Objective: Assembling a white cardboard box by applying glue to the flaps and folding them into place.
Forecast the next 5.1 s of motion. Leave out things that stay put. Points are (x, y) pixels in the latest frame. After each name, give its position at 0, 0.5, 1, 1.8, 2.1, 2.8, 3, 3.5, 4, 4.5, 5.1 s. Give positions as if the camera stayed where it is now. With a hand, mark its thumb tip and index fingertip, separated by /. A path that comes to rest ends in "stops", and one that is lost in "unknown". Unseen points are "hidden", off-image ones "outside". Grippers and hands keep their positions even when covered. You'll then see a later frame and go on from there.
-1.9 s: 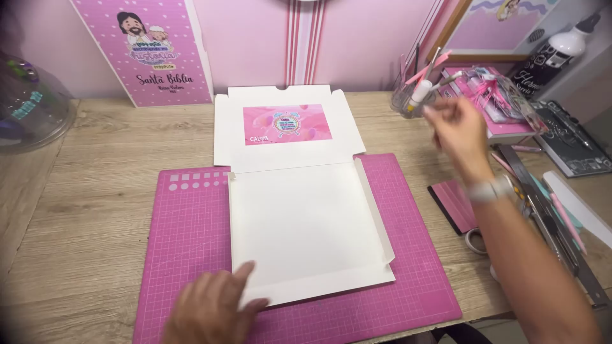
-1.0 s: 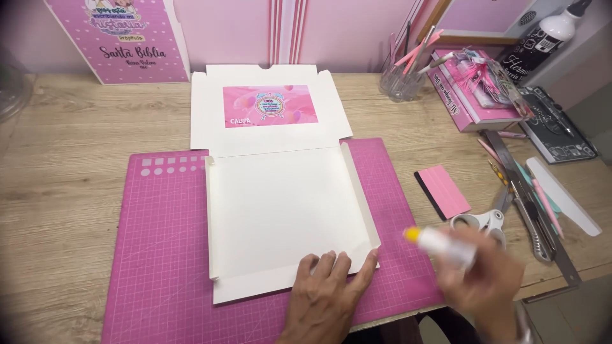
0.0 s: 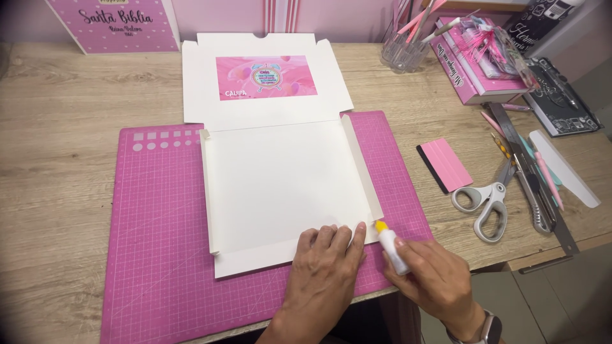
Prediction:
small white glue bottle with yellow tip: (393, 247) (392, 248) (396, 246) (389, 247) (391, 247) (254, 322) (226, 303) (215, 288) (216, 285) (220, 281) (223, 279)
left hand: (359, 252)/(363, 223) (358, 252)/(363, 223) (357, 253)/(362, 224) (356, 252)/(362, 222) (358, 253)/(361, 223) (195, 252)/(205, 233) (196, 249)/(202, 228) (199, 248)/(199, 225) stops
right hand: (382, 261)/(396, 243) (383, 262)/(396, 243) (387, 260)/(401, 241) (382, 260)/(393, 243) (382, 263)/(397, 243) (255, 332)/(262, 311) (230, 310)/(231, 297) (226, 299)/(220, 282) (227, 297)/(223, 279) (235, 291)/(227, 274) (238, 291)/(231, 271)

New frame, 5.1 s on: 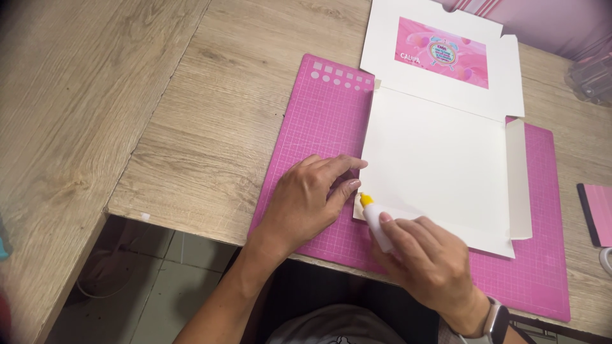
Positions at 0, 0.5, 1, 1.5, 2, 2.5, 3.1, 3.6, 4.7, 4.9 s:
small white glue bottle with yellow tip: (376, 223) (376, 223) (372, 222) outside outside stops
left hand: (357, 185)/(364, 165) (358, 184)/(364, 165) (357, 184)/(363, 165) (380, 241)/(369, 170) (370, 226)/(365, 177) (377, 203)/(378, 175) (357, 204)/(369, 175) (358, 201)/(365, 181) (349, 196)/(363, 194) (336, 200)/(352, 191)
right hand: (372, 240)/(383, 219) (373, 236)/(384, 217) (372, 240)/(380, 220) outside outside (379, 223)/(384, 202) (370, 203)/(366, 197) (368, 202)/(365, 192) (370, 206)/(378, 188) (471, 239)/(500, 203)

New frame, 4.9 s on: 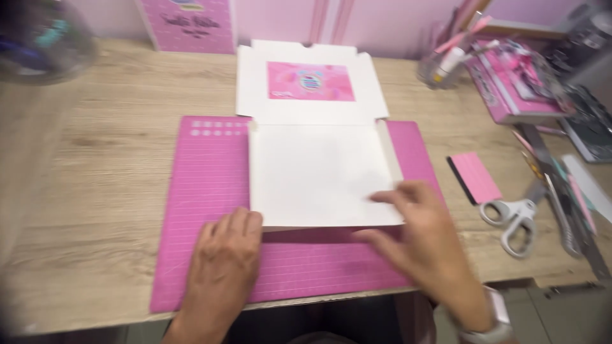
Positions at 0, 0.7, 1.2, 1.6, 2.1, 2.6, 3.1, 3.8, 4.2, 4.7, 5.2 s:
left hand: (243, 238)/(257, 225) (238, 234)/(251, 232) (234, 235)/(249, 239) (235, 235)/(249, 239) (238, 238)/(254, 236) (254, 228)/(257, 234) (247, 230)/(256, 246) (245, 228)/(255, 247) (247, 227)/(255, 243) stops
right hand: (359, 237)/(372, 197) (404, 222)/(407, 211) (403, 220)/(411, 217) (404, 220)/(408, 216) (403, 221)/(407, 217) (393, 222)/(405, 221) stops

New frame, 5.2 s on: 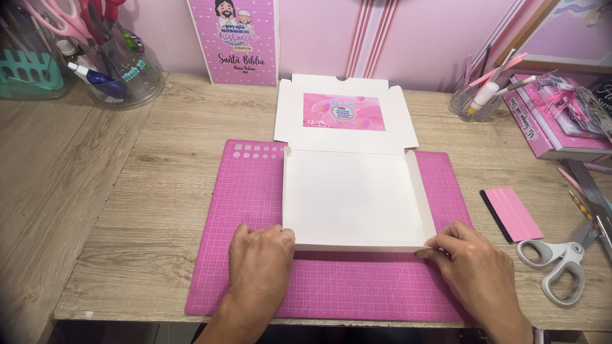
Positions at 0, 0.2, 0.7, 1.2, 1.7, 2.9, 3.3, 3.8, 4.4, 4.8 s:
left hand: (278, 246)/(283, 263) (277, 243)/(283, 262) (277, 244)/(283, 262) (277, 242)/(283, 263) (278, 243)/(284, 262) (278, 246)/(285, 261) (276, 246)/(284, 263) (295, 265)/(290, 237) (296, 250)/(283, 248) (296, 254)/(286, 248)
right hand: (419, 255)/(430, 254) (421, 254)/(431, 254) (421, 255)/(430, 253) (420, 254)/(430, 257) (419, 255)/(432, 256) (419, 255)/(430, 257) (420, 255)/(432, 255) (384, 260)/(391, 225) (319, 247)/(308, 220) (371, 251)/(373, 218)

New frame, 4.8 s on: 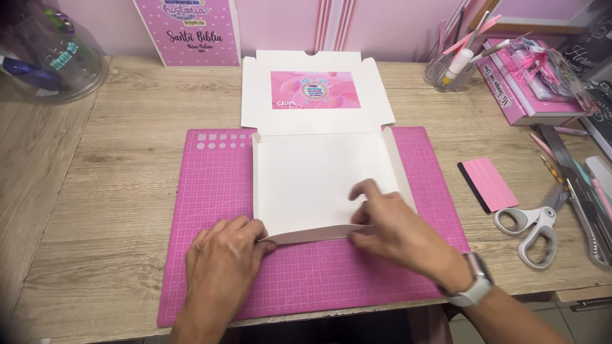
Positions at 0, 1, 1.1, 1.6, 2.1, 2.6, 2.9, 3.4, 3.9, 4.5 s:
left hand: (273, 248)/(261, 243) (258, 247)/(261, 246) (260, 246)/(263, 248) (246, 244)/(258, 260) (248, 238)/(256, 261) (248, 240)/(256, 260) (253, 242)/(259, 259) (265, 265)/(256, 219) (270, 257)/(264, 247) (263, 247)/(263, 251)
right hand: (350, 238)/(351, 204) (407, 236)/(414, 229) (407, 236)/(411, 229) (406, 237)/(409, 233) (406, 234)/(410, 234) (405, 235)/(410, 233) (404, 236)/(411, 231) (404, 243)/(409, 223) (403, 239)/(409, 236) (399, 233)/(412, 236)

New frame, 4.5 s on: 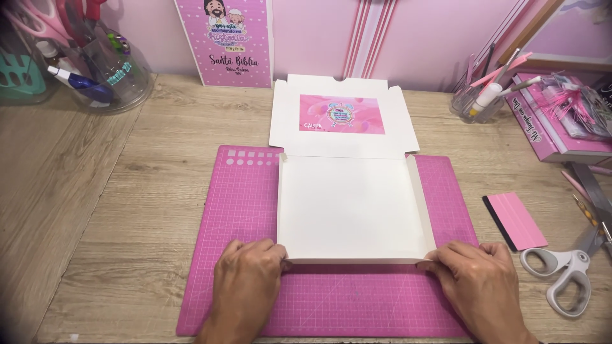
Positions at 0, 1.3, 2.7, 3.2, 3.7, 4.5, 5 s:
white cardboard box with pink label: (346, 168) (346, 166) (346, 176) (343, 285) (350, 314) (344, 302) (336, 289)
left hand: (283, 262)/(282, 266) (273, 258)/(279, 268) (276, 169)/(280, 158) (270, 320)/(280, 257) (265, 328)/(289, 306) (338, 341)/(351, 313) (348, 329)/(346, 313)
right hand: (420, 261)/(433, 265) (420, 262)/(434, 266) (413, 173)/(411, 170) (414, 324)/(415, 267) (425, 335)/(431, 309) (380, 341)/(363, 322) (497, 123)/(504, 114)

